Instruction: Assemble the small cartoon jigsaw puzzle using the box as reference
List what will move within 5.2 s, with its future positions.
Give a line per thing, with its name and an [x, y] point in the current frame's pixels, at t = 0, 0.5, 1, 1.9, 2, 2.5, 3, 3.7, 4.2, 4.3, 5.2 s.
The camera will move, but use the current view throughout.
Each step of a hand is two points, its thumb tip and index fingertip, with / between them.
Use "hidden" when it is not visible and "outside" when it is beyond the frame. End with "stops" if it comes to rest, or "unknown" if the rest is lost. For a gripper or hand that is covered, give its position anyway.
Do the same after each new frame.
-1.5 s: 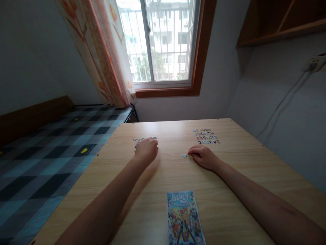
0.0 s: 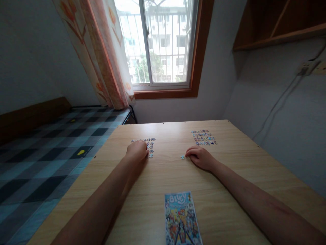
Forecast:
blue and white jigsaw piece: hidden [147, 145] [171, 156] [182, 170] [182, 170] [184, 169] [184, 169] [183, 161] stops
left hand: [146, 151]/[146, 152] [146, 149]/[146, 150] [170, 155]/[172, 157] [178, 170]/[178, 172] [178, 169]/[179, 171] [180, 169]/[183, 171] [184, 169]/[183, 170] [182, 161]/[182, 160] stops

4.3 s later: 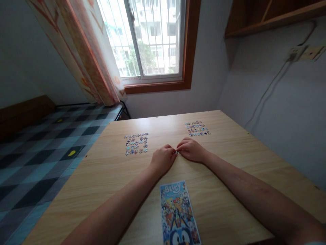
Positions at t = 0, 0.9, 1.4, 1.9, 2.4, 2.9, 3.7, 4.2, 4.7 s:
right hand: [180, 150]/[176, 154] [180, 151]/[177, 150] [180, 150]/[177, 151] [179, 152]/[177, 153] [179, 152]/[177, 153] [182, 147]/[178, 147] [185, 147]/[180, 151] stops

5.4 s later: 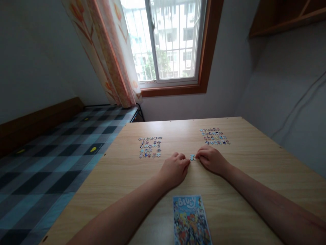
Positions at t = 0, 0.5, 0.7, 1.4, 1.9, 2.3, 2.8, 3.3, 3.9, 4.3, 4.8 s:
pale multicolored jigsaw piece: hidden hidden hidden hidden hidden hidden hidden hidden hidden [158, 134] [168, 145]
left hand: [188, 166]/[189, 166] [188, 168]/[188, 167] [188, 168]/[188, 167] [188, 169]/[189, 167] [188, 169]/[188, 167] [185, 164]/[186, 165] [136, 139]/[140, 136] [141, 141]/[144, 138] [144, 139]/[144, 136] [157, 133]/[155, 133] [182, 149]/[180, 151]

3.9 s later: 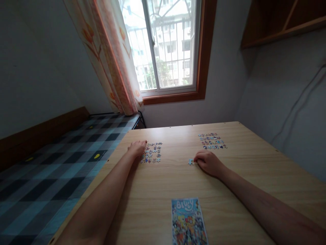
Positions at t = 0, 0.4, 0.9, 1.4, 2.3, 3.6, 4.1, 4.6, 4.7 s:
pale multicolored jigsaw piece: hidden [158, 140] [168, 151] [183, 166] [190, 167] stops
left hand: [145, 144]/[146, 142] [158, 139]/[156, 139] [181, 154]/[180, 156] [182, 168]/[184, 167] [190, 168]/[192, 166] [190, 165]/[192, 162] [188, 167]/[191, 167] stops

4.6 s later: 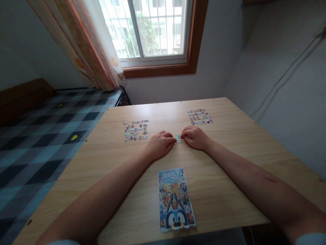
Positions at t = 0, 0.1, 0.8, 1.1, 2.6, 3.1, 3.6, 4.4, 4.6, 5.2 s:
left hand: [174, 143]/[177, 142] [174, 143]/[177, 142] [174, 144]/[177, 143] [173, 144]/[176, 143] [168, 140]/[166, 140] [164, 137]/[158, 131] [165, 137]/[160, 131] [164, 137]/[167, 138] [165, 139]/[164, 142] [165, 143]/[166, 144]

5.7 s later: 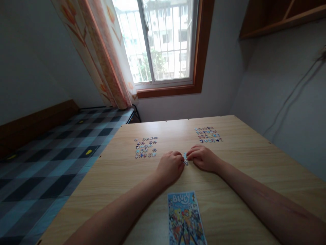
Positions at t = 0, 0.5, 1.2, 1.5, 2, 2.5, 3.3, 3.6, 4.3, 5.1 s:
blue and purple jigsaw piece: [186, 164] [188, 163] [188, 162] [188, 158] stops
left hand: [183, 163]/[184, 164] [186, 163]/[187, 164] [186, 163]/[187, 163] [185, 161]/[187, 160] [186, 161]/[186, 160] [186, 161]/[186, 160] [183, 164]/[181, 168] [184, 165]/[183, 165] [178, 153]/[179, 142] [180, 168]/[179, 170]
right hand: [194, 158]/[187, 163] [194, 158]/[187, 163] [194, 158]/[187, 161] [193, 154]/[189, 157] stops

